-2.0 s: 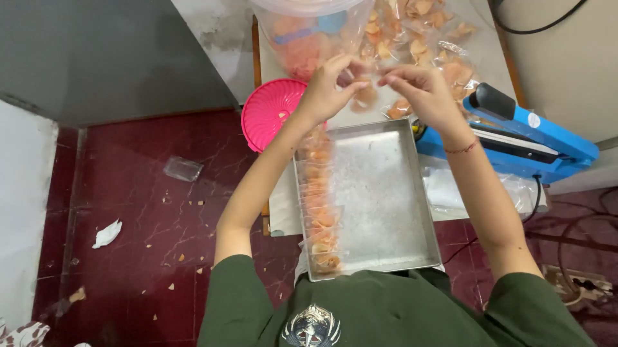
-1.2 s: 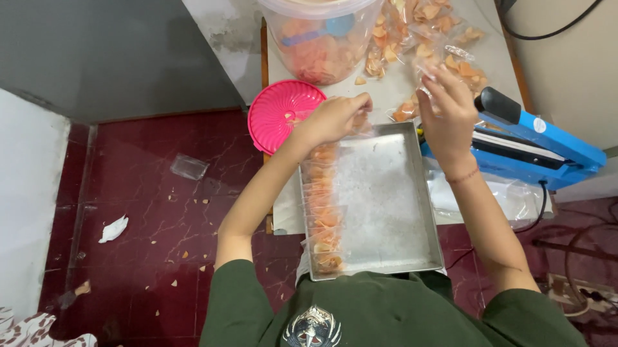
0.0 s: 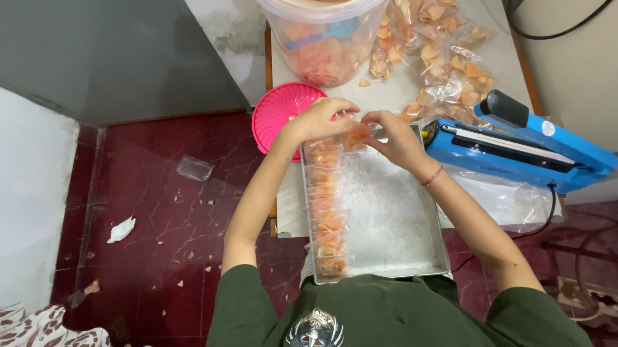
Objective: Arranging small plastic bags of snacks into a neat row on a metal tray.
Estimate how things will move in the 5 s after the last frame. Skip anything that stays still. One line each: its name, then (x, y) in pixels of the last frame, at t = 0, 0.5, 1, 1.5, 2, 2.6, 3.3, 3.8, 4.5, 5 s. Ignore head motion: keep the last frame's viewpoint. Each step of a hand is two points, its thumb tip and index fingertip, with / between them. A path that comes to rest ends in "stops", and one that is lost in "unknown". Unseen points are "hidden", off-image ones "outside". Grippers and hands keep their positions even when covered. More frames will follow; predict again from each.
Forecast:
small clear bag of orange chips: (357, 136) (357, 135) (356, 136) (355, 139) (355, 140) (344, 138) (345, 131) stops
left hand: (353, 119)/(360, 114) (358, 124)/(365, 105) (287, 134)/(289, 117) (294, 141)/(288, 117) (297, 142)/(289, 118) (303, 146)/(286, 117) (299, 139)/(296, 112) (299, 136)/(298, 110) (294, 137)/(290, 111) (291, 133)/(303, 118)
right hand: (362, 142)/(364, 119) (363, 144)/(377, 103) (365, 158)/(373, 133) (361, 148)/(385, 135) (359, 155)/(370, 143) (347, 161)/(365, 137) (347, 158)/(362, 132) (346, 152)/(369, 117) (343, 160)/(371, 114) (395, 90)/(393, 85)

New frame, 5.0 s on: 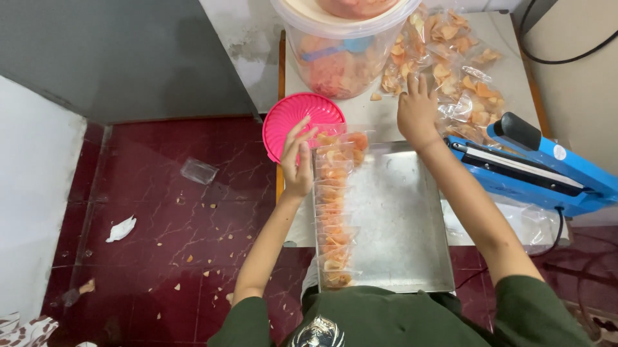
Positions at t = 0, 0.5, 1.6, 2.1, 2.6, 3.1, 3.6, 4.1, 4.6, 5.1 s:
small clear bag of chips: (392, 80) (382, 110) (374, 143) (365, 158) (366, 158) (366, 158) hidden hidden hidden hidden
small clear bag of chips: (420, 128) (420, 128) hidden (423, 124) (394, 108) (393, 158) (370, 160) (367, 154) (365, 166) (366, 167)
left hand: (305, 144)/(317, 130) (316, 150)/(333, 142) (361, 162)/(365, 145) (361, 157)/(367, 135) (360, 158)/(365, 138) (357, 155)/(359, 142) (358, 150)/(359, 139) (380, 176)/(373, 135) (354, 163)/(374, 134) (357, 163)/(373, 136)
right hand: (406, 106)/(404, 101) (416, 85)/(419, 77) (389, 130)/(391, 120) (372, 138)/(373, 118) (397, 118)/(404, 111) (398, 170)/(399, 158) (372, 173)/(377, 152) (368, 169)/(393, 143) (365, 172)/(380, 153) (414, 131)/(413, 110)

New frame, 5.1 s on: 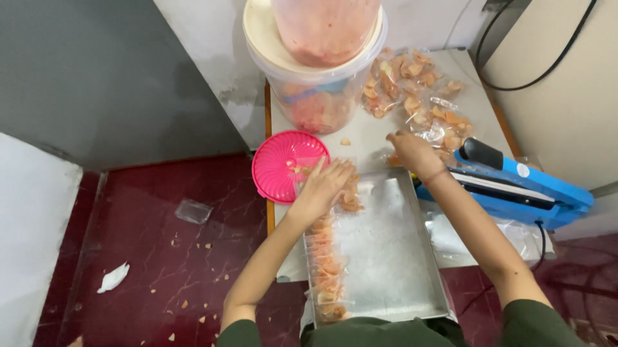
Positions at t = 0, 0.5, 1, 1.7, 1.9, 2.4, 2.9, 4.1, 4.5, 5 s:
small clear bag of chips: (397, 157) (387, 135) (395, 172) (385, 178) (379, 195) (355, 200) (354, 195) (353, 202) stops
left hand: (341, 194)/(354, 168) (340, 194)/(352, 169) (340, 194)/(351, 169) (341, 192)/(349, 169) (341, 192)/(349, 169) (337, 193)/(349, 170) (343, 187)/(352, 170) (331, 175)/(331, 169) (338, 181)/(339, 174) (355, 197)/(352, 183)
right hand: (393, 160)/(390, 141) (382, 141)/(382, 132) (402, 164)/(413, 136) (403, 195)/(397, 179) (382, 213)/(381, 195) (362, 216)/(367, 208) (360, 210)/(367, 207) (358, 216)/(365, 207) (361, 213)/(367, 206) (354, 214)/(364, 206)

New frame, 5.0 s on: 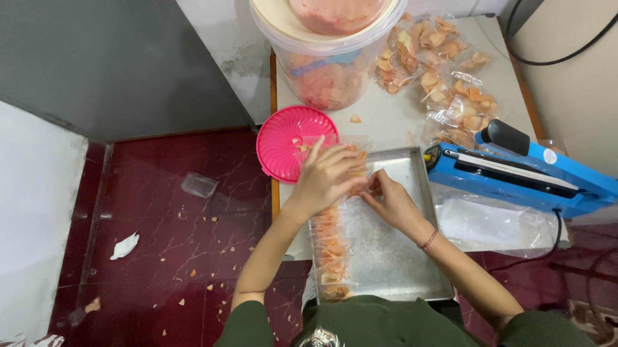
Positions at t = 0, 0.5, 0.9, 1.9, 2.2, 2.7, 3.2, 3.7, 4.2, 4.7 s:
small clear bag of chips: hidden (447, 117) (447, 116) (363, 195) (362, 195) (365, 203) (364, 183) (362, 192) stops
small clear bag of chips: hidden hidden hidden (450, 140) (450, 140) (450, 140) (450, 140) (450, 140) (434, 133) (389, 193)
left hand: (365, 180)/(362, 164) (353, 183)/(362, 164) (353, 184)/(362, 166) (355, 182)/(362, 166) (357, 197)/(368, 168) (350, 196)/(363, 157) (358, 197)/(363, 158) (355, 178)/(370, 160) (351, 178)/(369, 160) (350, 180)/(368, 159)
right hand: (361, 195)/(372, 188) (397, 155)/(405, 144) (423, 134)/(435, 127) (363, 198)/(358, 180) (360, 193)/(360, 180) (360, 220)/(395, 156) (364, 196)/(393, 156) (395, 160)/(402, 146) (416, 137)/(417, 131) (406, 186)/(426, 160)

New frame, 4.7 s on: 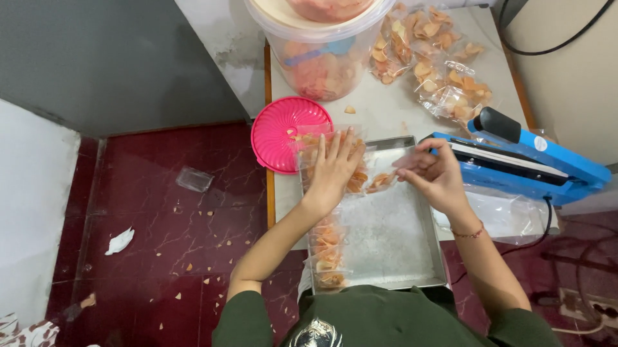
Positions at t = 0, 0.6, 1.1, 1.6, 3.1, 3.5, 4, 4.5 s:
small clear bag of chips: (383, 180) (357, 189) (359, 192) (362, 192) (359, 192) (359, 192) hidden hidden
small clear bag of chips: hidden hidden hidden hidden (437, 105) (394, 156) (376, 198) (360, 195)
left hand: (345, 169)/(363, 147) (348, 174)/(364, 146) (354, 185)/(375, 146) (358, 183)/(377, 147) (353, 192)/(375, 148) (357, 192)/(376, 147) (350, 191)/(375, 149) (358, 207)/(375, 149)
right hand: (400, 172)/(419, 146) (368, 191)/(368, 179) (361, 184)/(372, 163) (358, 204)/(375, 153) (413, 120)/(417, 113) (406, 157)/(428, 138) (385, 200)/(395, 179) (369, 197)/(378, 186)

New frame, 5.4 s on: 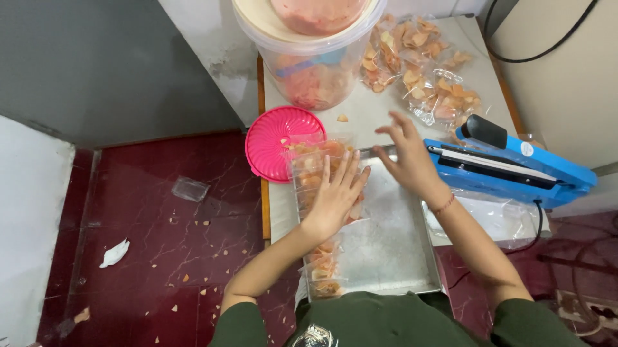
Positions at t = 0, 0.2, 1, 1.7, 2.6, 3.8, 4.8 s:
small clear bag of chips: (415, 83) (415, 83) (415, 92) (392, 155) (347, 208) (352, 211) (352, 211)
small clear bag of chips: hidden hidden hidden hidden (417, 108) (412, 111) (377, 127)
left hand: (348, 208)/(369, 169) (350, 207)/(368, 170) (349, 211)/(370, 168) (355, 206)/(354, 157) (337, 197)/(339, 183) (346, 217)/(340, 183) (343, 219)/(341, 182)
right hand: (374, 147)/(378, 130) (382, 126)/(395, 108) (382, 128)/(407, 100) (406, 171)/(408, 159) (350, 214)/(348, 207) (392, 126)/(404, 121) (405, 121)/(414, 89)

